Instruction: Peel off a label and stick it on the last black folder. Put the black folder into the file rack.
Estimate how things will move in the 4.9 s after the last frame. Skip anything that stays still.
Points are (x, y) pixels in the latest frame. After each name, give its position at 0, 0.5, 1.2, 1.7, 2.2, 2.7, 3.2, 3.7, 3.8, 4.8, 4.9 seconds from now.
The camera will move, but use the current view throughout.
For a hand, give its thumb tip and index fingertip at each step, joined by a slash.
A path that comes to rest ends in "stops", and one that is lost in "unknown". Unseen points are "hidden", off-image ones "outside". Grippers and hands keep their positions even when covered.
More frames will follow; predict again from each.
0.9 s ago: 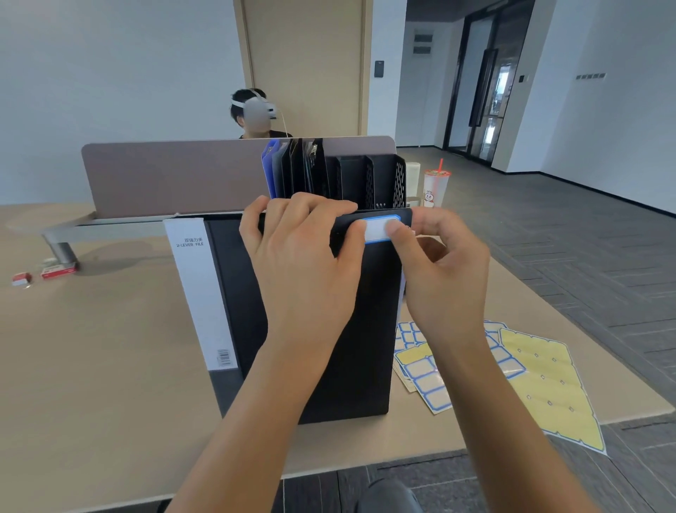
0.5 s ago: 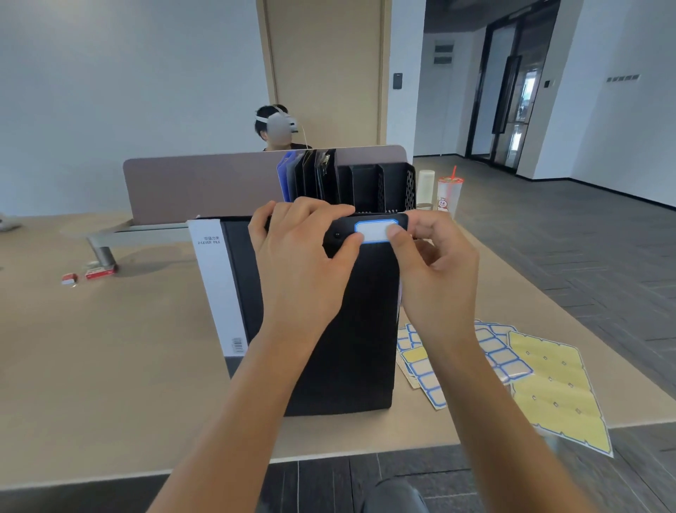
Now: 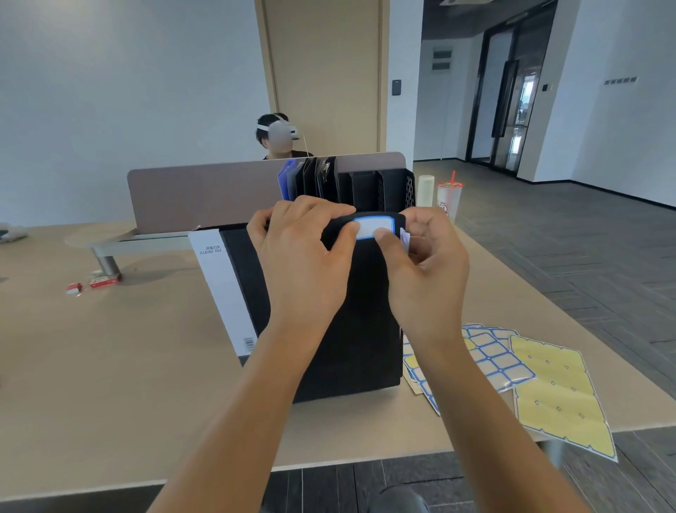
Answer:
black folder with white spine and label: (312, 309) (308, 290) (310, 285) (313, 286) (315, 289) (380, 248) (385, 210) (376, 183) (368, 183) (336, 195) (335, 194)
left hand: (351, 219)/(348, 205) (354, 222)/(353, 209) (351, 215)/(352, 204) (347, 219)/(340, 197) (272, 291)/(237, 269) (337, 242)/(303, 212) (342, 281)/(330, 259) (337, 300)/(330, 276) (335, 306)/(330, 280) (330, 305)/(324, 280) (330, 306)/(325, 280)
right hand: (385, 229)/(394, 227) (392, 224)/(393, 229) (387, 229)/(389, 240) (365, 294)/(363, 277) (364, 299)/(364, 286) (412, 285)/(412, 278) (413, 232)/(419, 225) (395, 208)/(403, 197) (385, 206)/(392, 195) (340, 214)/(346, 198) (338, 214)/(342, 198)

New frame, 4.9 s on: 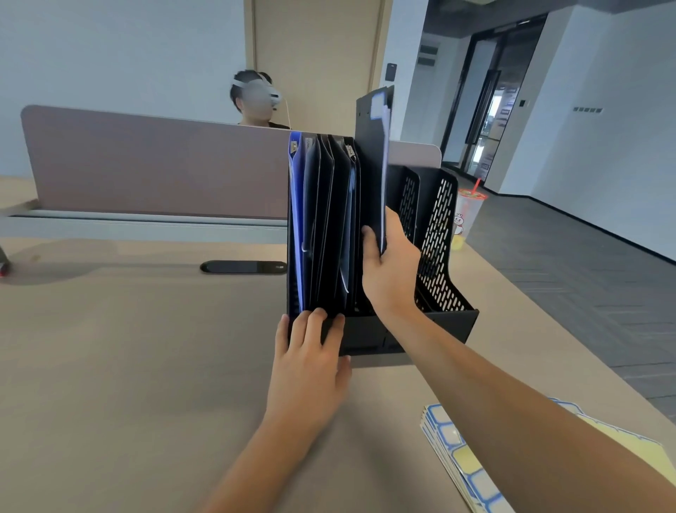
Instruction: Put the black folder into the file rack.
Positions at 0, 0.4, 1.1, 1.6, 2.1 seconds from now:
black folder with white spine and label: (372, 197) (362, 197) (371, 232) stops
left hand: (342, 357)/(335, 317) (342, 358)/(336, 318) (342, 358)/(337, 317) (341, 359)/(336, 317) (339, 373)/(333, 321)
right hand: (368, 226)/(376, 202) (354, 232)/(362, 199) (367, 285)/(371, 252) (365, 291)/(374, 246) (364, 322)/(386, 271)

